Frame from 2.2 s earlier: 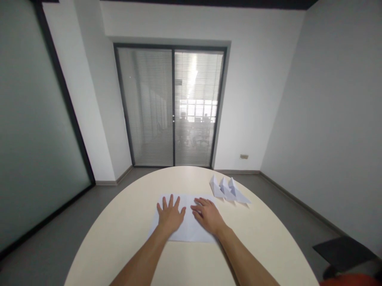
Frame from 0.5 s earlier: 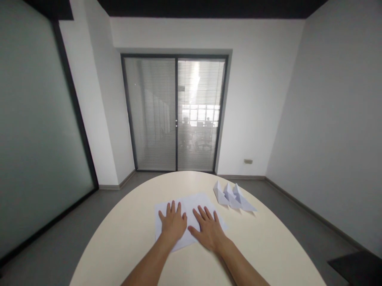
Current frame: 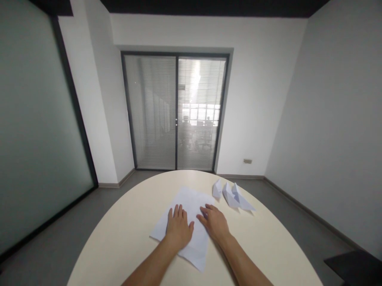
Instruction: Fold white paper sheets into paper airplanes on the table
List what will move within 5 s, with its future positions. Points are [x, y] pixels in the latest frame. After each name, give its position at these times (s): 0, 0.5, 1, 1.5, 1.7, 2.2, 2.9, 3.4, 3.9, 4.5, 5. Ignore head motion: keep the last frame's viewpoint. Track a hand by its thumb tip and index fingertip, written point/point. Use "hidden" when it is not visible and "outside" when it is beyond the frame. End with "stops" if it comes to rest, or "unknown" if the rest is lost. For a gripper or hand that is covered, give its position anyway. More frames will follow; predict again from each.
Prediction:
white paper sheet: [190, 222] [191, 223] [191, 222] [189, 220] [189, 220] [198, 225] [195, 225] [195, 225] [195, 224] [195, 220] [195, 220]
left hand: [192, 221]/[186, 210] [196, 223]/[187, 211] [194, 222]/[186, 210] [193, 222]/[185, 210] [193, 222]/[186, 209] [195, 222]/[196, 210] [192, 220]/[190, 208] [191, 220]/[191, 209] [190, 218]/[192, 213] [188, 214]/[190, 217] [180, 206]/[184, 206]
right hand: [199, 214]/[200, 210] [204, 212]/[204, 205] [212, 205]/[215, 197] [219, 203]/[222, 198] [220, 203]/[223, 197] [194, 217]/[193, 207] [196, 222]/[194, 210] [196, 221]/[194, 211] [197, 221]/[194, 213] [203, 216]/[200, 215] [209, 208]/[208, 203]

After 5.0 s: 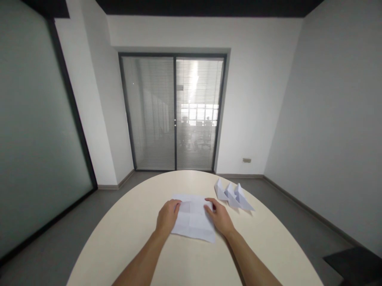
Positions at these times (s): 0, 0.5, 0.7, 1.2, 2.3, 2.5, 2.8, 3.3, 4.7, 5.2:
white paper sheet: [193, 217] [193, 210] [194, 204] [193, 204] [190, 227] [190, 225] [189, 228] [191, 227] [192, 220] [191, 217]
left hand: [178, 204]/[181, 203] [176, 199]/[180, 198] [175, 200]/[180, 198] [172, 203]/[178, 204] [188, 216]/[189, 205] [188, 215]/[187, 204] [184, 212]/[185, 204] [187, 215]/[186, 203] [190, 218]/[188, 205] [190, 220]/[191, 211]
right hand: [206, 205]/[206, 200] [209, 202]/[208, 204] [212, 202]/[210, 200] [213, 208]/[208, 205] [191, 223]/[190, 206] [187, 229]/[190, 207] [184, 236]/[184, 210] [185, 232]/[193, 210] [192, 238]/[194, 211] [193, 244]/[195, 211]

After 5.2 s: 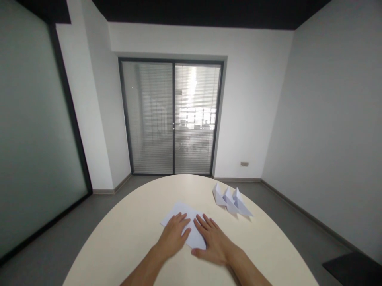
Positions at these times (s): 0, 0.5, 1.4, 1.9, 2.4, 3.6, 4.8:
white paper sheet: [190, 226] [191, 222] [190, 219] [191, 215] [191, 216] [190, 216] [184, 226]
right hand: [193, 257]/[194, 220] [195, 249]/[195, 219] [199, 242]/[198, 221] [206, 224]/[203, 221] [207, 220]/[208, 225] [193, 229]/[195, 214] [196, 229]/[191, 216]

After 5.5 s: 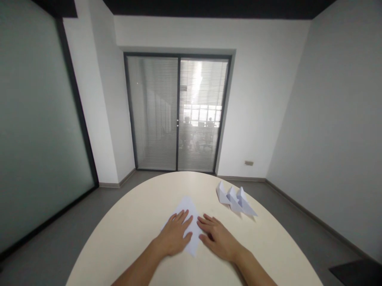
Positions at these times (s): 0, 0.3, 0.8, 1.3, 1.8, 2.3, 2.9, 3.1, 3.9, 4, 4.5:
white paper sheet: [190, 226] [189, 227] [189, 223] [187, 222] [186, 216] [188, 216] [191, 218] [192, 219] stops
left hand: [192, 234]/[193, 218] [191, 231]/[194, 218] [193, 236]/[196, 223] [191, 261]/[197, 225] [189, 232]/[194, 225] [184, 221]/[187, 219] [181, 219]/[185, 214] [181, 218]/[186, 216] [190, 239]/[195, 220] stops
right hand: [201, 237]/[194, 223] [197, 254]/[194, 222] [197, 237]/[193, 223] [198, 223]/[193, 223] [198, 222]/[193, 221] [202, 229]/[197, 230] [202, 235]/[197, 236] [200, 240]/[195, 239] [191, 242]/[196, 214] stops

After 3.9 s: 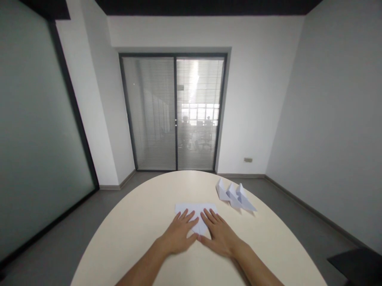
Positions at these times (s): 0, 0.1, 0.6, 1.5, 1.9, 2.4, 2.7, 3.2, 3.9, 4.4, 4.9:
left hand: [197, 236]/[200, 218] [197, 237]/[200, 218] [197, 237]/[198, 219] [197, 237]/[200, 221] [198, 236]/[200, 221] [198, 234]/[201, 222] [198, 234]/[199, 226] [194, 234]/[196, 224] [191, 231]/[197, 228] [195, 230]/[196, 226] [197, 235]/[199, 232]
right hand: [198, 238]/[201, 213] [199, 239]/[200, 213] [200, 240]/[199, 215] [201, 240]/[201, 215] [201, 240]/[198, 217] [201, 239]/[198, 218] [202, 241]/[196, 226] [210, 228]/[207, 220] [213, 227]/[210, 215] [211, 228]/[207, 217] [215, 227]/[210, 213]

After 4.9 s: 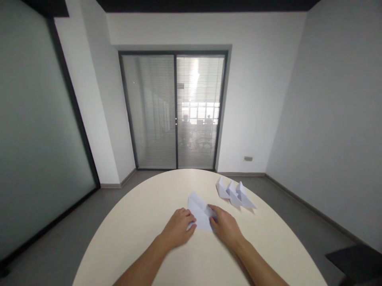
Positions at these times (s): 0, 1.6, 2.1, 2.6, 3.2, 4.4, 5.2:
left hand: [195, 226]/[198, 224] [197, 226]/[200, 211] [197, 227]/[197, 212] [200, 229]/[197, 209] [199, 226]/[196, 210] [198, 226]/[196, 212] [190, 215]/[192, 214]
right hand: [213, 218]/[208, 206] [206, 223]/[201, 222] unknown

